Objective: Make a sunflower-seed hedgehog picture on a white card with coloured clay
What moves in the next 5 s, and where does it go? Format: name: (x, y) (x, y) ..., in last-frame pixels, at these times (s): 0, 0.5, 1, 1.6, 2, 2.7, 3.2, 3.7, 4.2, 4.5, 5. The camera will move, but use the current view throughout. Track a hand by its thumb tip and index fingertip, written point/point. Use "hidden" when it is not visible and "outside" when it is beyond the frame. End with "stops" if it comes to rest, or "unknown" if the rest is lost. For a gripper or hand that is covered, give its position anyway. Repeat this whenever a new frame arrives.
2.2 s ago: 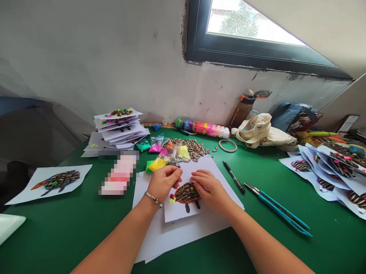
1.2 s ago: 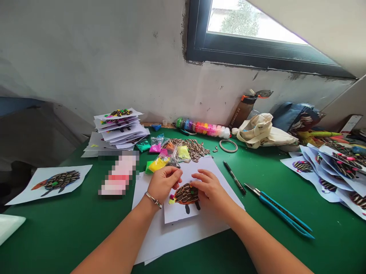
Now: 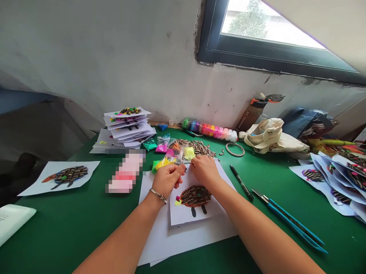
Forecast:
small yellow clay ball: (195, 165) (195, 164) (196, 171) (196, 181) (197, 187) stops
small yellow clay ball: hidden hidden hidden hidden hidden hidden hidden (210, 179) (206, 189) (203, 195) (204, 196)
left hand: (186, 164)/(184, 176) (188, 166)/(185, 176) (190, 168)/(186, 177) (191, 170)/(187, 178) (191, 170)/(188, 178) (194, 174)/(194, 174) (202, 180)/(204, 175) (187, 164)/(188, 170) (188, 166)/(187, 171) (188, 165)/(188, 172) (190, 168)/(189, 174)
right hand: (193, 165)/(194, 168) (199, 169)/(195, 169) (201, 187)/(195, 187) (200, 186)/(194, 187) (203, 185)/(195, 182) (201, 187)/(194, 180) (198, 189)/(191, 185) (211, 181)/(206, 177) (208, 189)/(200, 187) (207, 195)/(203, 198) (207, 196)/(204, 199)

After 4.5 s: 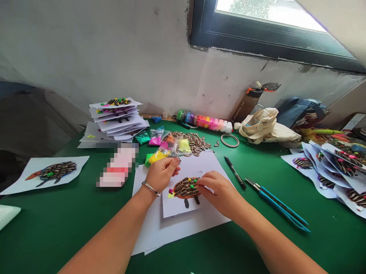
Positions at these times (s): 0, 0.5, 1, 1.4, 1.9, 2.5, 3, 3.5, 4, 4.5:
white card with sunflower-seed hedgehog: (186, 191) (186, 191) (186, 191) (186, 191) (186, 191) (186, 191) (186, 191) (186, 191) (189, 191) (196, 191)
left hand: (180, 158)/(181, 164) (183, 160)/(182, 167) (182, 161)/(182, 167) (182, 162)/(182, 167) (182, 163)/(182, 168) (182, 163)/(182, 169) (182, 164)/(182, 169) (183, 164)/(182, 169) (184, 164)/(182, 170) (176, 157)/(176, 162)
right hand: (200, 186)/(196, 189) (200, 187)/(197, 190) (201, 188)/(197, 189) (201, 187)/(197, 190) (204, 189)/(197, 190) (207, 189)/(199, 190) (212, 180)/(204, 177) (210, 177)/(205, 169) (205, 174)/(198, 167) (211, 173)/(207, 173)

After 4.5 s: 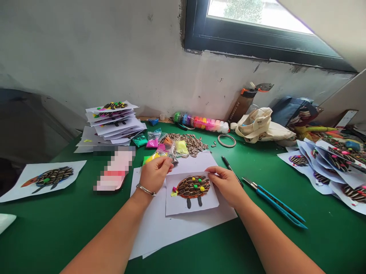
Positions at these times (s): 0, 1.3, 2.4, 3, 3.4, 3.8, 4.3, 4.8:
white card with sunflower-seed hedgehog: (192, 191) (195, 177) (190, 171) (162, 162) (147, 174) (145, 179) (149, 180) (160, 157)
bag of blue clay: (153, 122) (153, 122) (153, 122) (153, 122) (158, 125) (165, 129) (177, 142) (178, 144)
left hand: (173, 158)/(174, 163) (182, 166)/(179, 172) (176, 159)/(173, 166) (147, 152)/(149, 156) (131, 158)/(137, 161) (134, 159)/(142, 161) (143, 162)/(148, 162) (129, 159)/(134, 158)
right hand: (209, 174)/(204, 173) (215, 165)/(212, 166) (210, 173)/(205, 173) (176, 122)/(173, 129) (149, 128)/(149, 125) (170, 135)/(164, 137) (179, 160)/(171, 150) (165, 142)/(168, 146)

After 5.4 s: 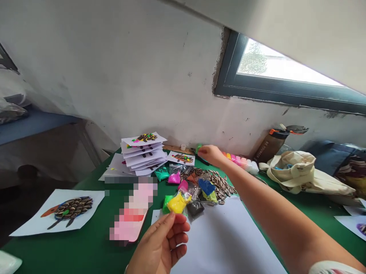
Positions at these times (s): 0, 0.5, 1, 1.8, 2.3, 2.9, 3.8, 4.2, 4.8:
bag of blue clay: (206, 186) (206, 186) (206, 186) (206, 186) (207, 187) (238, 187) (222, 180) stops
left hand: (177, 212)/(181, 218) (186, 218)/(190, 230) (191, 222)/(192, 233) (200, 231)/(200, 238) (205, 234)/(203, 240) (198, 230)/(196, 226) (201, 246)/(200, 222) (200, 245)/(200, 223) (209, 252)/(205, 223)
right hand: (199, 153)/(198, 154) (187, 160)/(188, 156) (190, 164)/(190, 160) (214, 176)/(210, 174) (209, 192)/(208, 174) (237, 192)/(230, 189) (251, 239)/(246, 209) (263, 266)/(254, 228) (259, 270)/(248, 235)

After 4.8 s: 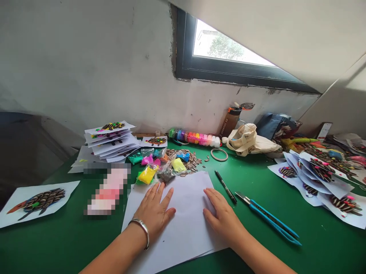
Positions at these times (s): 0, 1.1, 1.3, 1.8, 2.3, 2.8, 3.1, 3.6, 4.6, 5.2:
blank white paper sheet: (178, 215) (178, 215) (178, 215) (178, 215) (178, 215) (180, 217) (180, 217) (180, 218) (183, 219) (181, 187)
left hand: (173, 208)/(172, 190) (175, 210)/(174, 191) (175, 210)/(174, 191) (175, 210)/(174, 192) (174, 210)/(174, 192) (169, 203)/(174, 186) (169, 205)/(174, 191) (170, 205)/(174, 191) (173, 198)/(177, 179) (157, 175)/(158, 175)
right hand: (207, 209)/(203, 191) (176, 178)/(169, 179) (180, 174)/(173, 174) (192, 176)/(185, 176) (193, 176)/(190, 180) (193, 196)/(194, 203) (184, 180)/(188, 190) (198, 178)/(193, 174) (212, 191)/(205, 193) (221, 174)/(207, 173)

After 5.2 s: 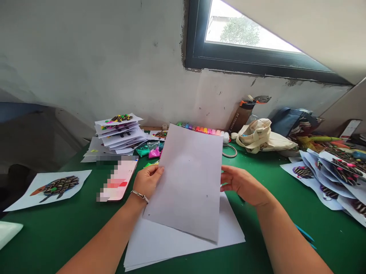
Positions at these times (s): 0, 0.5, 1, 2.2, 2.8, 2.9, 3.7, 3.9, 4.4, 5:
blank white paper sheet: (188, 181) (195, 180) (193, 173) (202, 188) (193, 167) (192, 166) (189, 159) (193, 159) stops
left hand: (164, 167)/(165, 167) (172, 173)/(169, 179) (167, 171)/(168, 169) (178, 183)/(178, 176) (169, 170)/(168, 175) (168, 169)/(167, 175) (174, 173)/(174, 176) unknown
right hand: (231, 170)/(216, 169) (217, 175)/(210, 175) (220, 172)/(212, 172) (219, 170)/(220, 154) (221, 172)/(215, 167) (220, 170)/(216, 170) (219, 164)/(220, 170) (217, 166)/(213, 167) (214, 169)/(210, 167) (216, 167)/(214, 172)

